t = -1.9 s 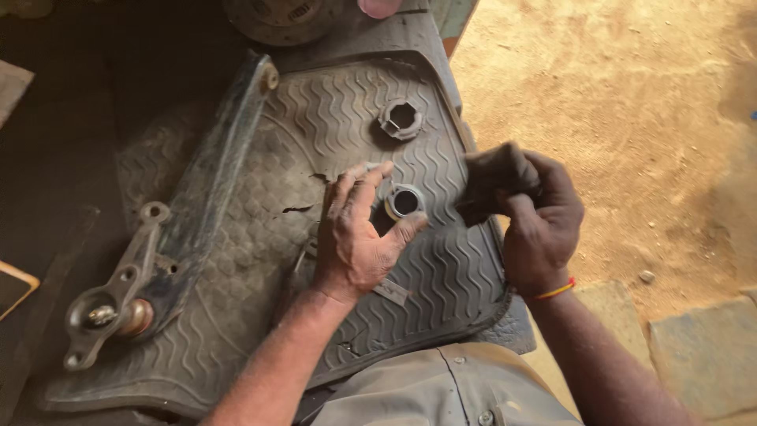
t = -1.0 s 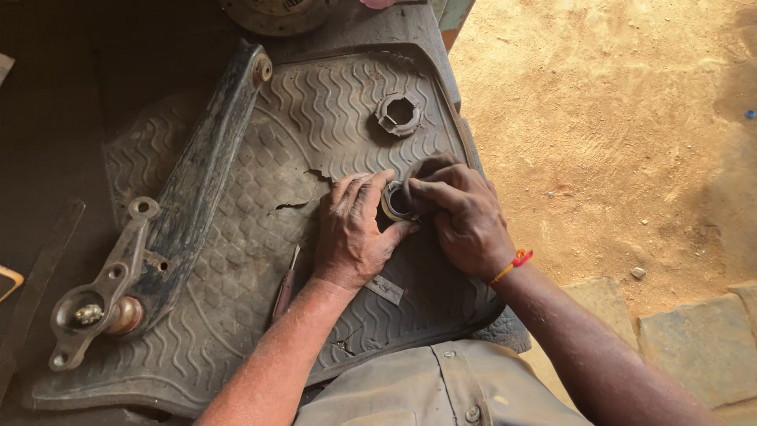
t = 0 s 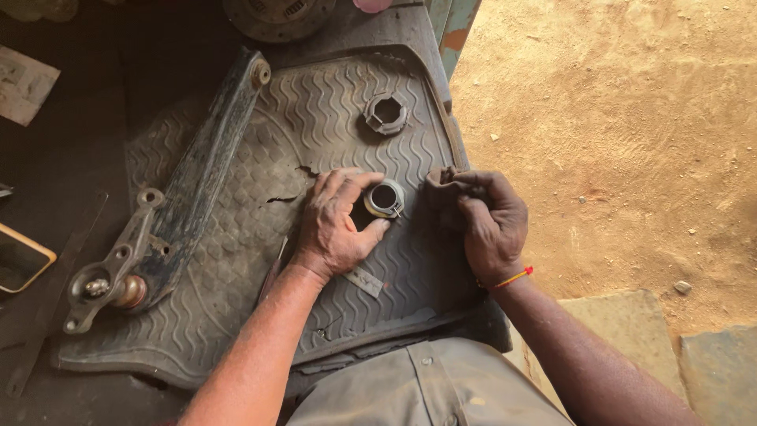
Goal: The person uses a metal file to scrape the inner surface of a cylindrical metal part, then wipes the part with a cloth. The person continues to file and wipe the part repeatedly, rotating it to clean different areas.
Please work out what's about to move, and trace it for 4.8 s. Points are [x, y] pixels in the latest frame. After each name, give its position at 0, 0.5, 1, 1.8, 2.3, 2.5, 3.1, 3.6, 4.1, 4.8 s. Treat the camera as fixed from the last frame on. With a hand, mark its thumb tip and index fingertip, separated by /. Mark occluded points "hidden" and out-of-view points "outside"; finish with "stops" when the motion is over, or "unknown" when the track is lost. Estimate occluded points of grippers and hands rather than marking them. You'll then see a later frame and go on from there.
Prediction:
dirty brown cloth: [447, 193] [437, 189] [415, 188] [413, 206] [464, 207] [431, 215] [408, 212] [411, 199] [409, 211] [425, 221]
left hand: [383, 224]/[378, 176] [386, 221]/[368, 175] [384, 220]/[370, 179] [389, 217]/[371, 182] [396, 226]/[369, 175] [390, 224]/[377, 173] [393, 223]/[370, 178] [395, 221]/[368, 179] stops
right hand: [465, 196]/[460, 184] [446, 184]/[452, 181] [396, 201]/[402, 190] [411, 246]/[405, 231] [482, 192]/[480, 187] [435, 199]/[428, 194] [391, 184]/[395, 175] [389, 197]/[394, 189] [394, 182]/[398, 172] [399, 187]/[411, 181]

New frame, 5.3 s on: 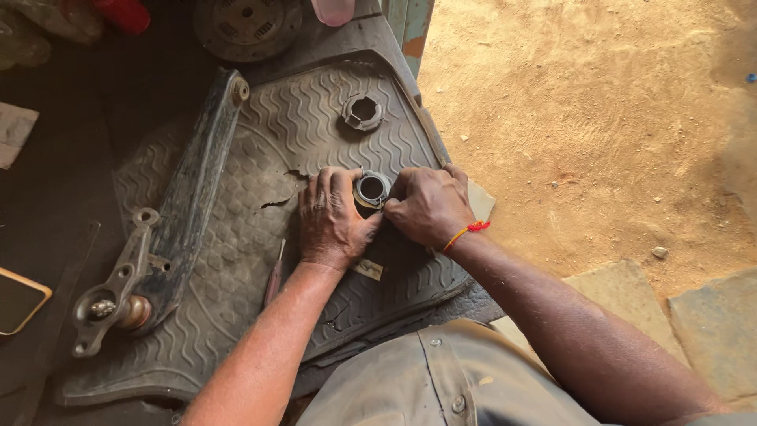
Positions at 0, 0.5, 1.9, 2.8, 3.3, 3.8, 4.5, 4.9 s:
dirty brown cloth: [400, 189] [451, 202] [408, 184] [424, 199] [432, 198] [377, 178] [364, 186] [405, 187]
left hand: [390, 209]/[357, 173] [369, 215]/[370, 160] [386, 213]/[364, 167] [387, 213]/[369, 168] [388, 211]/[368, 168] [368, 202]/[362, 172] [375, 203]/[363, 174] [388, 207]/[358, 177]
right hand: [392, 207]/[398, 203] [456, 170]/[448, 169] [397, 184]/[404, 179] [398, 179]/[403, 167] [417, 171]/[425, 167] [366, 207]/[356, 192] [373, 209]/[354, 194] [411, 212]/[392, 198]

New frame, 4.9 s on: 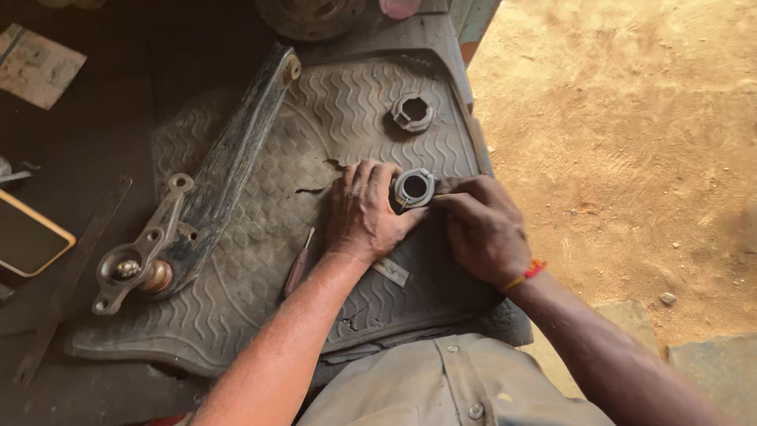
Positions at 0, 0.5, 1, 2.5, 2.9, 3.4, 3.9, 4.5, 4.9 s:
cylindrical metal bearing: [414, 188] [415, 185] [416, 186] [415, 187] [396, 147] [413, 186] [393, 172] [377, 186] [393, 171]
dirty brown cloth: [447, 191] [465, 196] [455, 204] [446, 203] [449, 205] [455, 198] [455, 192] [379, 149] [422, 203]
left hand: [423, 208]/[397, 173] [424, 216]/[401, 164] [420, 212]/[413, 164] [419, 212]/[410, 164] [393, 157]/[401, 137] [406, 153]/[407, 190] [402, 162]/[379, 151] [403, 196]/[382, 162] [404, 196]/[381, 156]
right hand: [448, 217]/[433, 200] [467, 193]/[463, 183] [448, 212]/[460, 202] [444, 209]/[439, 200] [453, 201]/[452, 193] [461, 188]/[460, 181] [465, 185]/[463, 179] [375, 164]/[376, 130] [438, 233]/[417, 208]

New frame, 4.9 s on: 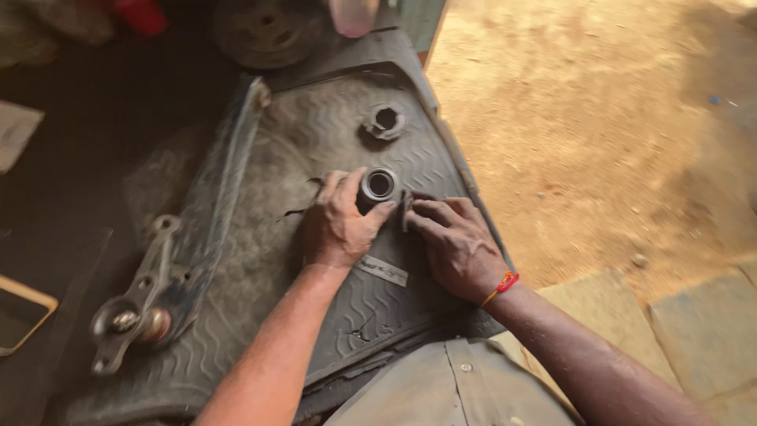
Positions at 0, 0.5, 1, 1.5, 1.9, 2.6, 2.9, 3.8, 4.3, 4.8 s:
dirty brown cloth: [412, 211] [406, 166] [420, 205] [376, 309] stops
flat metal file blade: [380, 269] [380, 269] [380, 269] [380, 269] [366, 273] [360, 266] [409, 222] [443, 140] stops
left hand: [393, 207]/[366, 172] [397, 212]/[374, 172] [399, 209]/[374, 173] [396, 210]/[370, 174] [389, 208]/[365, 168] [338, 174]/[344, 156] [364, 200]/[363, 159] [382, 210]/[371, 161] stops
right hand: [431, 236]/[408, 216] [425, 175]/[402, 153] [446, 218]/[427, 202] [389, 272]/[394, 247] [381, 281]/[388, 262] [383, 275]/[387, 266] [441, 206]/[437, 204] [417, 162]/[426, 158] [415, 173]/[425, 159] [415, 169]/[427, 157]

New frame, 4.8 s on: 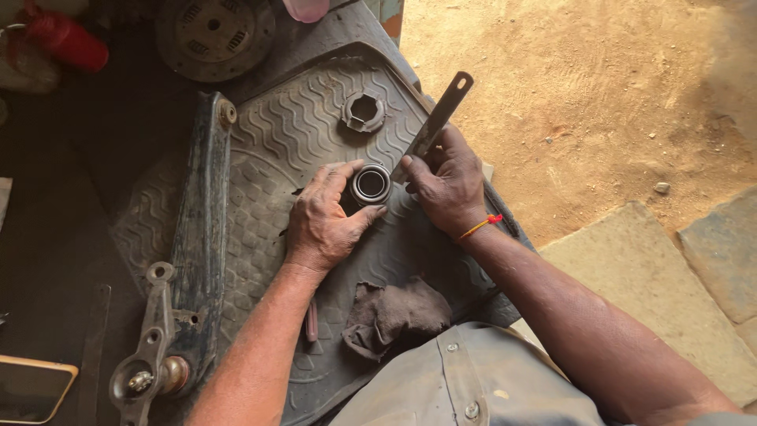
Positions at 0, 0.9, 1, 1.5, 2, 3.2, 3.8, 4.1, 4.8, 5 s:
flat metal file blade: [432, 128] [436, 132] [438, 131] [434, 146] [437, 140] [437, 140] [438, 146] [438, 147] [438, 142] [440, 138]
left hand: [383, 210]/[362, 163] [384, 208]/[361, 163] [385, 208]/[361, 163] [384, 209]/[359, 163] [386, 206]/[360, 166] [393, 208]/[358, 175] [394, 207]/[353, 177] [395, 207]/[354, 176] [393, 213]/[353, 162] [391, 213]/[366, 166]
right hand: [406, 159]/[417, 144] [410, 164]/[418, 151] [411, 162]/[421, 148] [407, 173]/[417, 161] [410, 169]/[418, 152] [411, 169]/[421, 154] [412, 174]/[422, 156] [411, 176]/[421, 158] [414, 172]/[422, 158] [413, 167]/[424, 153]

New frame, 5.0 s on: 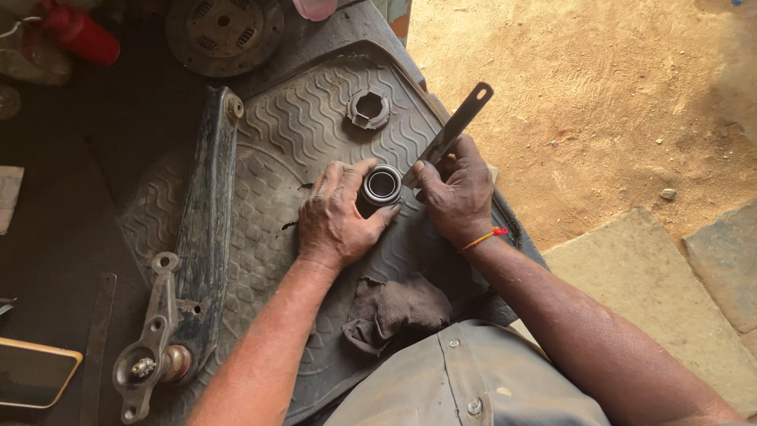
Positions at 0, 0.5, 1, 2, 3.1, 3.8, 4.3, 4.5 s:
cylindrical metal bearing: [381, 185] [380, 182] [378, 181] [380, 180] [387, 181] [395, 187] [397, 187] [402, 183]
flat metal file blade: [447, 135] [446, 141] [445, 134] [449, 127] [439, 117] [443, 119] [442, 126] [447, 127]
left hand: [396, 209]/[372, 162] [399, 203]/[366, 166] [400, 204]/[364, 169] [394, 203]/[365, 159] [407, 201]/[369, 169] [418, 204]/[378, 175] [423, 195]/[375, 180] [431, 195]/[379, 174]
right hand: [419, 164]/[430, 150] [418, 167]/[429, 153] [418, 161]/[429, 151] [422, 157]/[434, 143] [419, 150]/[432, 141] [431, 155]/[436, 138] stops

